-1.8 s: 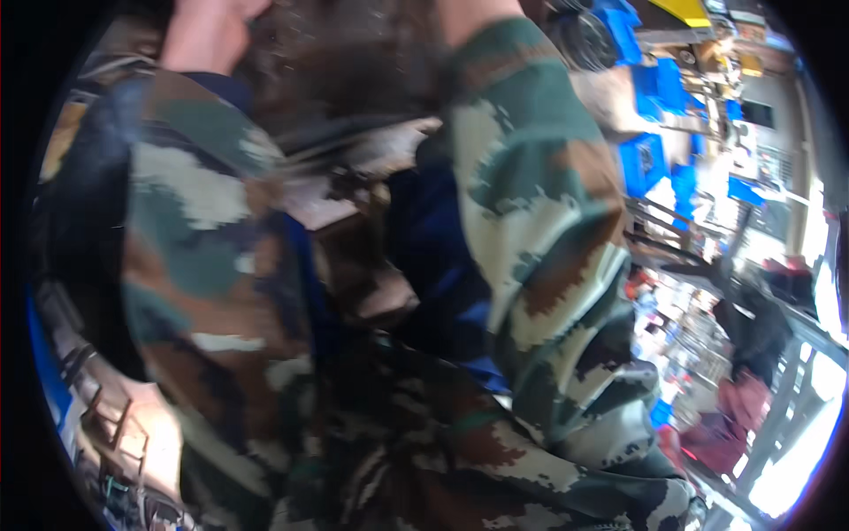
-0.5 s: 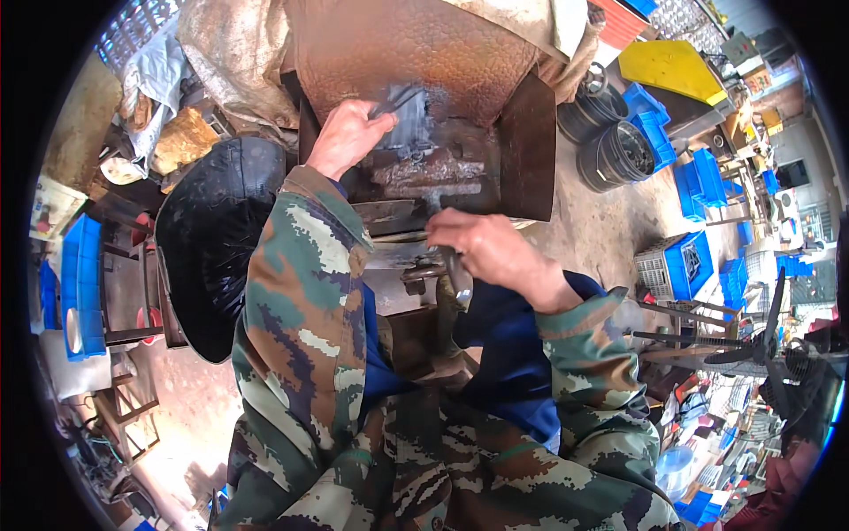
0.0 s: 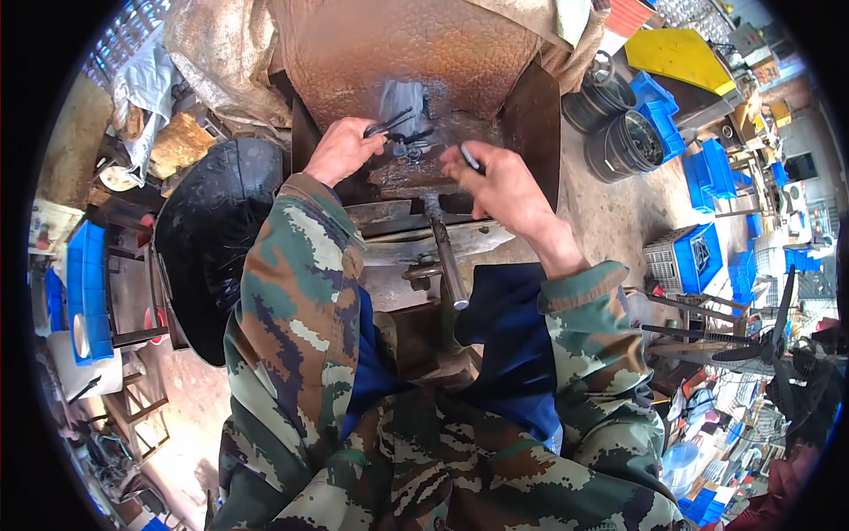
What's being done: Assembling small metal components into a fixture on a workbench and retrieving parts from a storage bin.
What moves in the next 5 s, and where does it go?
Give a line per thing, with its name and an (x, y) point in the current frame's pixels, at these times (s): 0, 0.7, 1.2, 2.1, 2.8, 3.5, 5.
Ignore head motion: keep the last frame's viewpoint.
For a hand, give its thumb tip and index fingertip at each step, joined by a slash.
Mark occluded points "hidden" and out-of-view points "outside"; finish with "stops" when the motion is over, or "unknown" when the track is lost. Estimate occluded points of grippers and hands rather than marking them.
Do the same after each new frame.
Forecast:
hinged metal fixture with lever handle: (447, 259) (447, 259) (447, 259) (447, 259) (445, 262) (436, 63) (425, 20)
thin white-tipped metal piece: (471, 159) (482, 117) (501, 129) (512, 154) (485, 115) (457, 80) (440, 40)
bunch of flat dark metal blanks: (386, 125) (370, 98) (387, 134) (386, 134) (365, 106) (359, 81) (353, 56)
flat metal plier-half blank: hidden (441, 126) (463, 137) (489, 140) hidden hidden hidden
left hand: (379, 143)/(376, 146) (377, 114)/(384, 122) (377, 152)/(380, 157) (378, 144)/(378, 142) (353, 125)/(353, 128) (357, 94)/(355, 99) (348, 48)/(383, 53)
right hand: (450, 174)/(445, 167) (453, 112)/(445, 111) (477, 121)/(465, 122) (507, 119)/(488, 122) (466, 260)/(434, 239) (423, 82)/(429, 78) (408, 47)/(419, 53)

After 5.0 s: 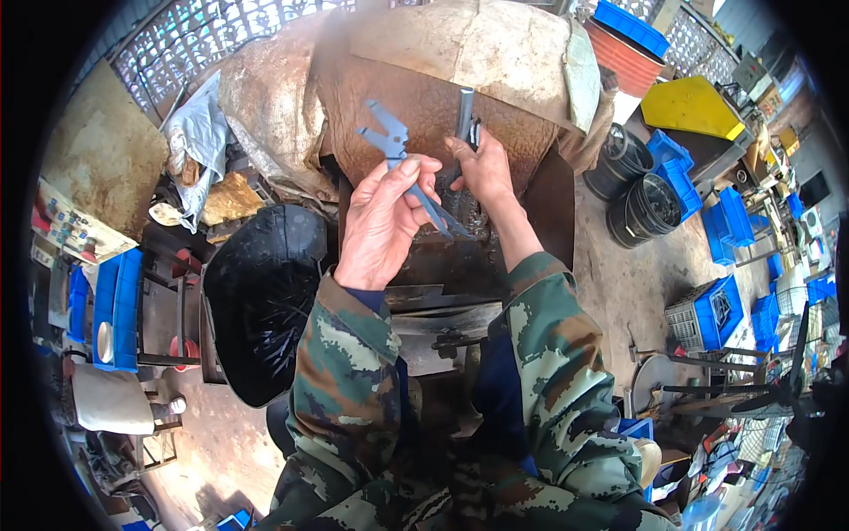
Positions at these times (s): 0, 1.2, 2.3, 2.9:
hinged metal fixture with lever handle: (463, 122) (460, 123) (449, 121) (441, 114)
left hand: (401, 159)/(429, 164) outside (452, 151)/(454, 148) (422, 155)/(430, 147)
right hand: (448, 142)/(457, 147) (446, 145)/(454, 147) (443, 144)/(452, 145) (432, 142)/(440, 138)

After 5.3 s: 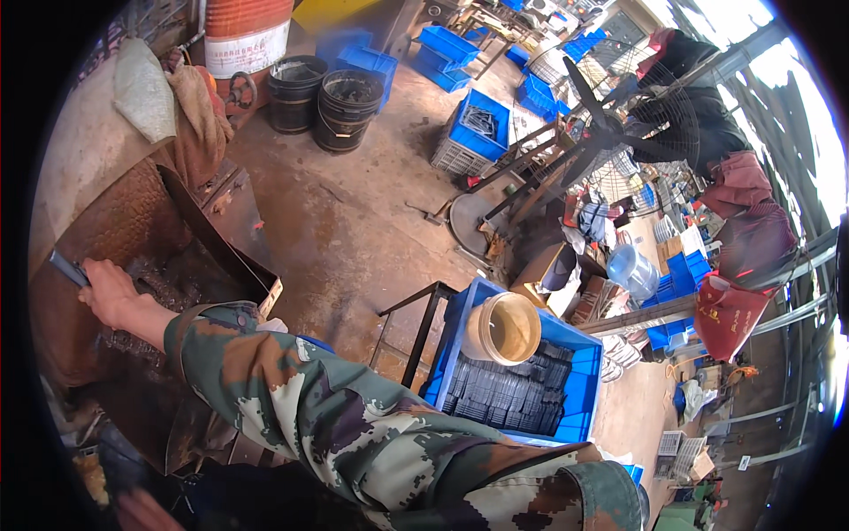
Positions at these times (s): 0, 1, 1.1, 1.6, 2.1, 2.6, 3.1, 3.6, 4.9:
hinged metal fixture with lever handle: (72, 272) (90, 280) (86, 272) (112, 319) (240, 417) stops
thin white-tipped metal piece: hidden (99, 248) (100, 245) (133, 293) (147, 298) (162, 303) (149, 310) (159, 292) (184, 289)
bunch of flat dark metal blanks: hidden (87, 321) (95, 326) (89, 324) (118, 344) (130, 333) (113, 334) (134, 342) (146, 353)
flat metal plier-half blank: hidden hidden hidden hidden hidden hidden (133, 330) (148, 321) hidden
right hand: (89, 294)/(93, 282) (88, 278)/(94, 272) (93, 273)/(96, 267) (127, 325)/(127, 312) (242, 395)/(220, 397) (159, 328)/(158, 325) (133, 326)/(129, 325) (145, 304)/(153, 313) (164, 310)/(177, 317)

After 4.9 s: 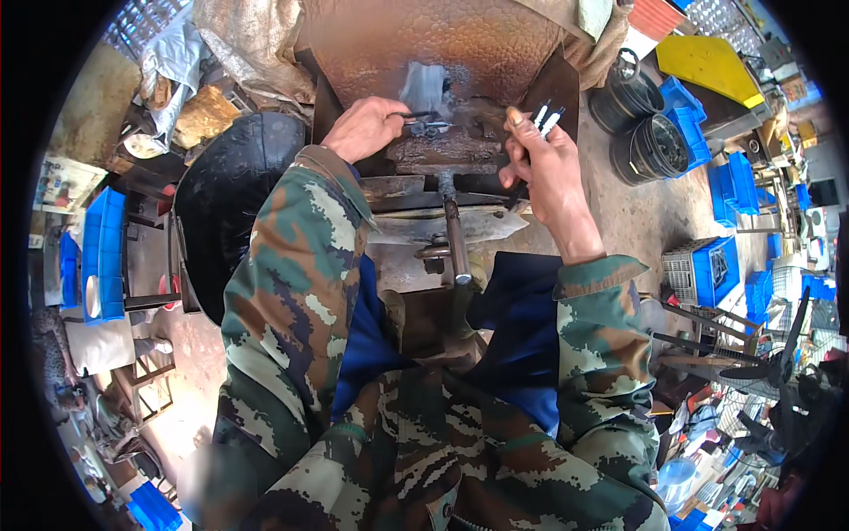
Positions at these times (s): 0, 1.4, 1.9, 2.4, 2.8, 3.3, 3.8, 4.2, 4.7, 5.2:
hinged metal fixture with lever handle: (456, 239) (487, 9) (474, 12) (458, 14) stops
thin white-tipped metal piece: (545, 127) (514, 14) (500, 17) (486, 17) stops
bunch of flat dark metal blanks: (411, 115) (410, 44) (368, 44) (283, 217) hidden hidden hidden hidden hidden hidden
handful of dark metal plier-half blanks: hidden hidden hidden hidden (274, 222) (255, 232) (303, 243) (298, 240) (250, 223) (332, 85)
left hand: (397, 122)/(408, 118) (401, 63)/(401, 64) (359, 71)/(362, 73) (278, 225)/(280, 214) (279, 251)/(278, 232) (253, 248)/(262, 245) (307, 258)/(298, 244) (303, 254)/(291, 237) (257, 231)/(245, 224) (324, 102)/(338, 103)
right hand: (513, 115)/(510, 131) (474, 24)/(475, 22) (466, 24)/(468, 22) (453, 25)/(454, 22) (449, 24)/(455, 21) (451, 23)/(455, 22) (452, 22)/(456, 22) (454, 23)/(455, 22) (447, 23)/(452, 21) (448, 22)/(451, 21)

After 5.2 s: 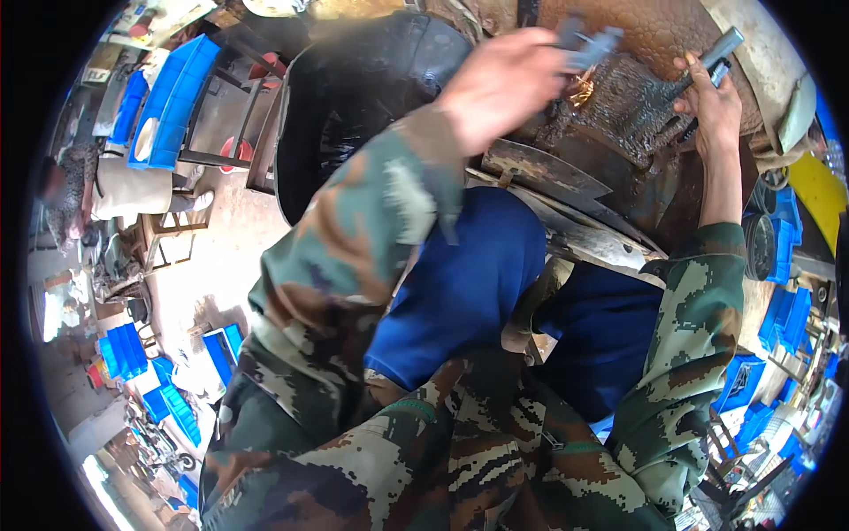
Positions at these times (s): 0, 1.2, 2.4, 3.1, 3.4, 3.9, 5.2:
hinged metal fixture with lever handle: (710, 58) (727, 68) hidden hidden hidden (722, 71) (622, 276)
thin white-tipped metal piece: (718, 76) (733, 96) hidden hidden hidden (728, 92) (703, 174)
handful of dark metal plier-half blanks: (584, 48) (706, 100) (702, 87) (691, 80) (686, 76) (685, 62) (636, 97)
left hand: (570, 60)/(576, 69) (696, 114)/(695, 108) (682, 98)/(687, 91) (681, 96)/(683, 85) (678, 92)/(676, 82) (682, 81)/(671, 91) (629, 113)/(622, 117)
right hand: (690, 58)/(687, 56) (711, 79)/(707, 70) (703, 91)/(702, 83) (697, 88)/(696, 82) (711, 82)/(710, 78) (698, 82)/(698, 77) (687, 153)/(679, 143)

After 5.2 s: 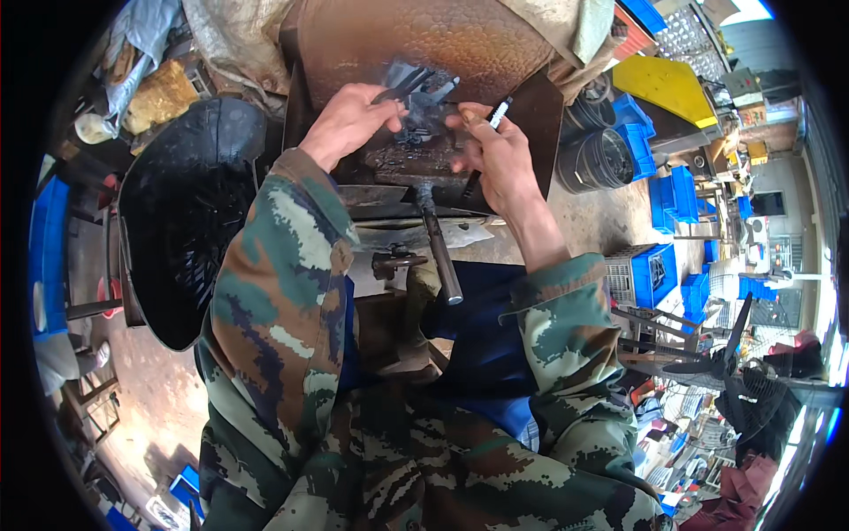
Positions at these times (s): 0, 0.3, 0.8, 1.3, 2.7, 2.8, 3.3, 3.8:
hinged metal fixture with lever handle: (440, 255) (440, 255) (440, 255) (440, 255) (480, 38) (465, 26) stops
thin white-tipped metal piece: (494, 125) (491, 116) (516, 143) (521, 163) (519, 47) (504, 34) (502, 30) (498, 30)
handful of dark metal plier-half blanks: (405, 90) (411, 100) (397, 119) (393, 131) (403, 48) (399, 53) (410, 53) (228, 179)
flat metal plier-half blank: hidden (448, 111) (473, 145) (494, 146) hidden hidden hidden hidden
left hand: (401, 108)/(399, 115) (422, 110)/(426, 119) (381, 132)/(386, 133) (388, 134)/(397, 125) (396, 64)/(394, 67) (396, 69)/(395, 71) (412, 69)/(409, 73) (230, 193)/(224, 197)
right hand: (468, 115)/(460, 110) (462, 104)/(458, 100) (491, 126)/(479, 132) (527, 133)/(510, 135) (472, 49)/(475, 48) (465, 36)/(468, 37) (476, 30)/(472, 34) (455, 29)/(452, 29)

